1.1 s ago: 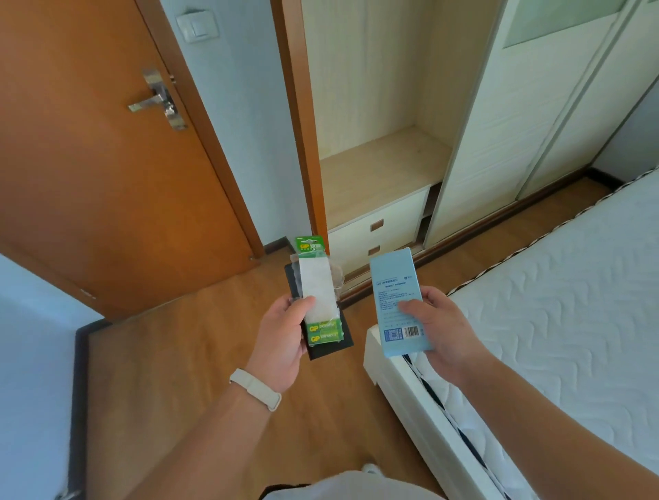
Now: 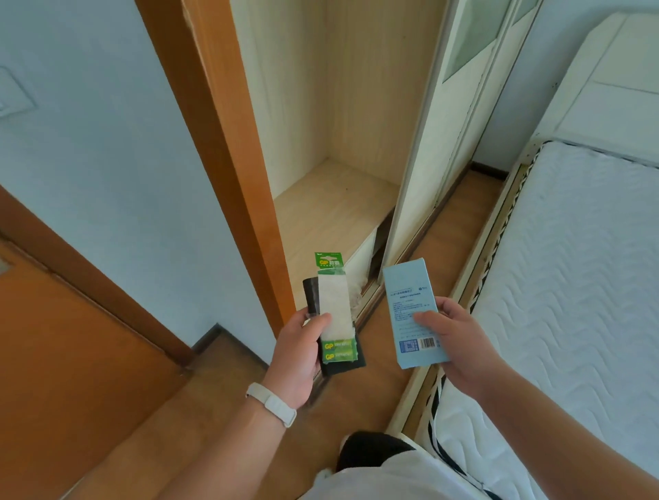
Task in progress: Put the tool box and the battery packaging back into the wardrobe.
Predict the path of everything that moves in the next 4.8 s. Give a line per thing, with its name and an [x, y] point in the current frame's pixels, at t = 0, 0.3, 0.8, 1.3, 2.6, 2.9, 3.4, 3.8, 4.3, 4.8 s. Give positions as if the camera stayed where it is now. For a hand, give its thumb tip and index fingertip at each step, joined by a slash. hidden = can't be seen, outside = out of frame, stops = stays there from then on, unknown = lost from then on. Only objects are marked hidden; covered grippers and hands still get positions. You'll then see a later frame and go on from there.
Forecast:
light blue box: [414, 313] [410, 271] [401, 189] [379, 172] [325, 221] stops
green and white battery packaging: [336, 307] [346, 267] [352, 209] [330, 186] [293, 240] [299, 241] [302, 240] [304, 236] stops
flat black tool box: [316, 314] [329, 270] [340, 211] [323, 192] [289, 247] [296, 247] [300, 246] [302, 243] [301, 247] [295, 253]
left hand: [327, 313]/[331, 305] [341, 274]/[345, 269] [352, 214]/[349, 212] [332, 191]/[327, 189] [295, 244]/[290, 243] [301, 244]/[296, 243] [305, 243]/[299, 242] [307, 239]/[301, 238] [296, 245]/[295, 244] [290, 253]/[286, 251]
right hand: [412, 316]/[414, 303] [408, 272]/[411, 264] [400, 191]/[399, 188] [380, 173]/[377, 171] [329, 223]/[325, 220] [331, 224]/[327, 221] [330, 223]/[332, 221] [319, 229]/[318, 228] [310, 241]/[308, 239] [315, 242]/[312, 236]

